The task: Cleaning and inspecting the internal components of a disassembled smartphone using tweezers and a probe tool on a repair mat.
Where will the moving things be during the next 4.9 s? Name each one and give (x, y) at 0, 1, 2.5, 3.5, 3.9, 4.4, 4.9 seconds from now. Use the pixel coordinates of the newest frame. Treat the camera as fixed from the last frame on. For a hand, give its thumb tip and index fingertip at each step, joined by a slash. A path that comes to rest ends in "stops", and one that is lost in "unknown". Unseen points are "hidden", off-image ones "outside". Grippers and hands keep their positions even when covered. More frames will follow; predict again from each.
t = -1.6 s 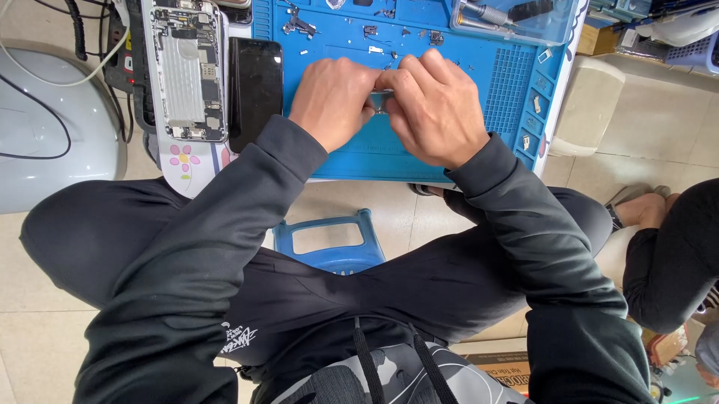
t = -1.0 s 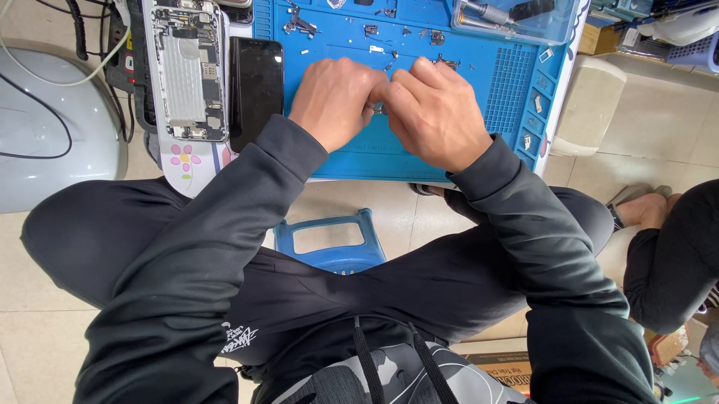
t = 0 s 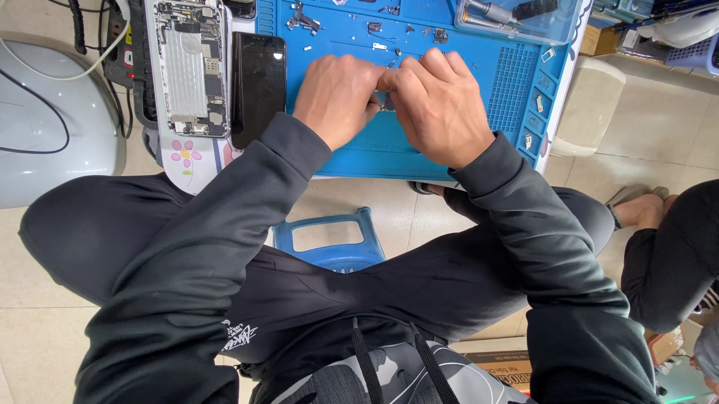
silver phone housing: (383, 102) (396, 94) (393, 102) (401, 107) stops
gray precision screwdriver: hidden (423, 125) (401, 117) (487, 10) (480, 12) (475, 11) (474, 9)
left hand: (362, 93)/(365, 102) (369, 93)/(386, 74) (366, 93)/(366, 107) (400, 110)/(388, 103) (398, 111)/(392, 101) (409, 86)/(373, 113) (409, 86)/(406, 93)
right hand: (404, 79)/(391, 85) (402, 124)/(407, 125) (390, 115)/(392, 114) (495, 1)/(488, 0) (486, 3)/(480, 1) stops

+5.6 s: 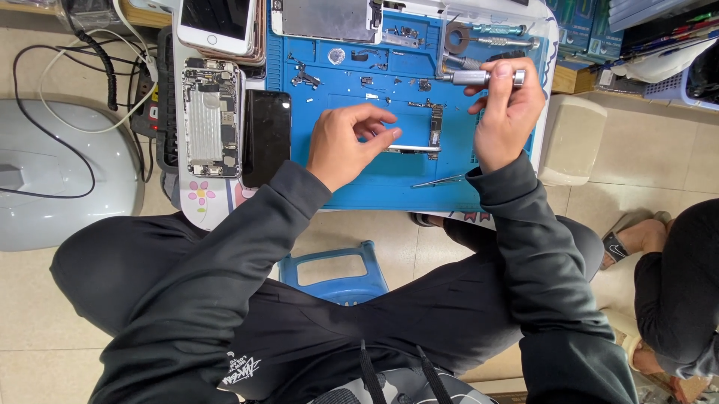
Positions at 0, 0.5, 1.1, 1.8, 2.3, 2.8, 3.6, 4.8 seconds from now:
silver phone housing: (390, 148) (393, 161) (391, 161) (391, 163) (392, 164) (391, 164) (393, 162) (396, 154)
gray precision screwdriver: (474, 77) (452, 85) (369, 82) (361, 83) (364, 82) (364, 83) (375, 75) (486, 60)
left hand: (399, 132)/(395, 123) (395, 148)/(388, 153) (392, 138)/(383, 150) (392, 141)/(384, 151) (392, 141)/(385, 150) (392, 142)/(384, 150) (393, 141)/(386, 149) (396, 133)/(385, 145)
right hand: (506, 66)/(487, 70) (475, 72)/(461, 79) (373, 83)/(368, 76) (364, 85)/(361, 77) (366, 85)/(364, 75) (366, 85)/(364, 76) (382, 72)/(376, 69) (478, 117)/(472, 115)

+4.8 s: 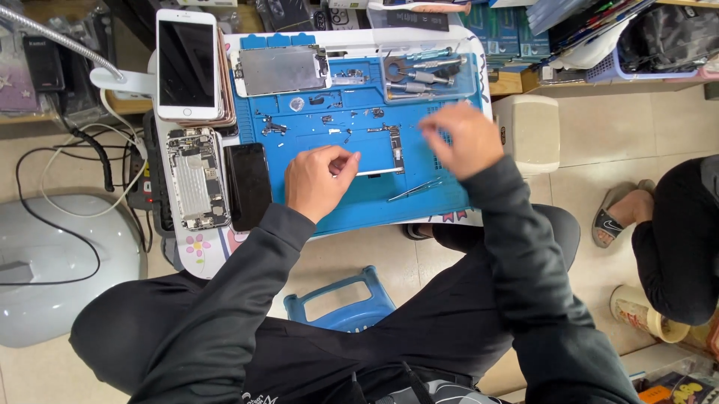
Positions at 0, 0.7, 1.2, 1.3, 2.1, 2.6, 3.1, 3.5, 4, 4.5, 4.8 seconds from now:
metal tweezers: (415, 189) (434, 205) (350, 112) (338, 111) (327, 110) stops
right hand: (426, 127)/(420, 127) (429, 213)/(424, 210) (332, 119)/(334, 114) (320, 117)/(323, 113) (309, 115)/(311, 111) stops

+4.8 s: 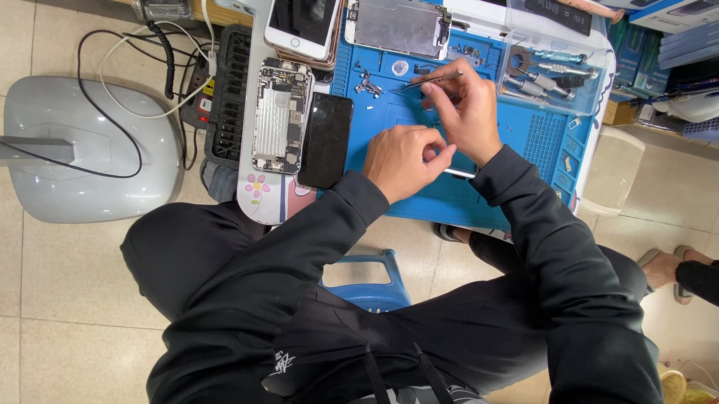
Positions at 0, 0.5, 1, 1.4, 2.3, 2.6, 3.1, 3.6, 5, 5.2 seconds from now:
metal tweezers: (429, 81) (482, 81) (526, 188) (460, 191) (460, 178) (461, 180) (463, 178) (465, 188) (525, 192) (525, 192)
left hand: (452, 149)/(438, 159) (452, 141)/(440, 155) (443, 136)/(441, 146) (446, 132)/(445, 139) (450, 128)/(448, 136) (450, 129)/(449, 138) (450, 129)/(448, 138) (453, 129)/(448, 138) (453, 136)/(447, 143) (453, 136)/(448, 144)
right hand: (425, 84)/(431, 84) (474, 82)/(482, 80) (513, 189)/(525, 188) (453, 190)/(458, 189) (452, 177)/(457, 175) (452, 177)/(458, 174) (454, 175)/(459, 173) (455, 185)/(460, 185) (558, 88)/(568, 80) (557, 87)/(565, 83)

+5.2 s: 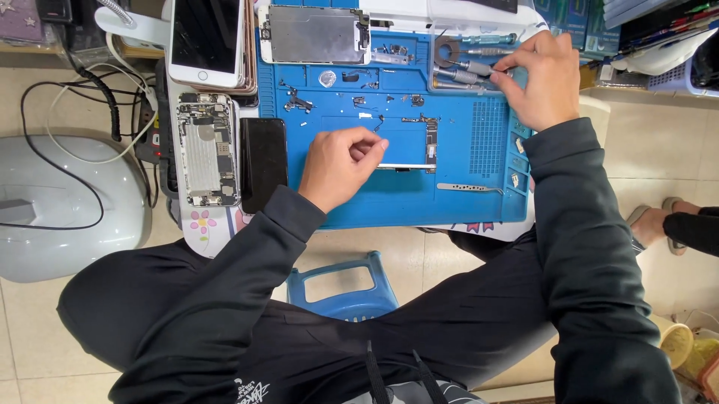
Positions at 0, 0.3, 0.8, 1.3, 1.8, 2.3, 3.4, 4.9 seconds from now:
silver phone housing: (388, 167) (386, 167) (384, 165) (371, 162) (374, 161) (375, 162) (384, 164) (379, 159)
gray precision screwdriver: (481, 70) (495, 70) (401, 175) (387, 168) (389, 166) (388, 168) (403, 172) (393, 185)
left hand: (384, 143)/(383, 151) (384, 143)/(383, 151) (381, 141)/(379, 145) (368, 120)/(382, 140) (370, 120)/(383, 131) (374, 126)/(382, 134) (383, 136)/(388, 127) (364, 137)/(372, 139)
right hand: (493, 71)/(500, 65) (501, 69)/(511, 62) (408, 167)/(404, 170) (387, 163)/(388, 167) (387, 162)/(390, 165) (385, 164)/(388, 165) (414, 157)/(418, 157) (403, 173)/(406, 174)

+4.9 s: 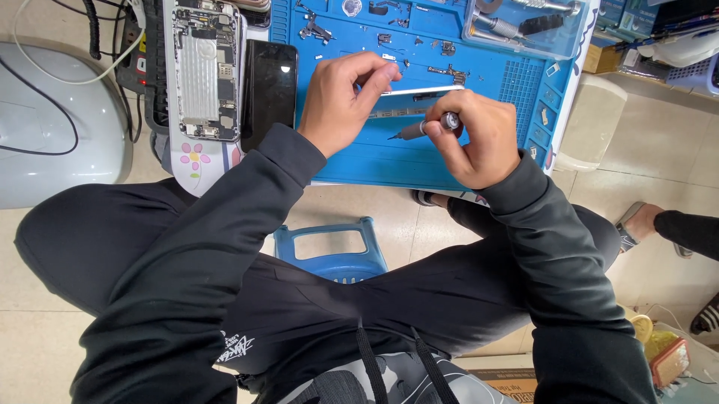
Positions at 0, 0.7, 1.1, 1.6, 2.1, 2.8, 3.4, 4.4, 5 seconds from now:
gray precision screwdriver: (425, 128) (410, 120) (409, 118) (415, 117) (413, 117) (411, 118) (408, 119) (397, 124) (393, 123)
right hand: (431, 120)/(433, 122) (407, 117)/(407, 119) (408, 114)/(408, 117) (409, 114)/(410, 116) (409, 113)/(410, 115) (407, 114)/(407, 117) (406, 115)/(407, 116) (399, 123)/(399, 120) (396, 124)/(394, 119)

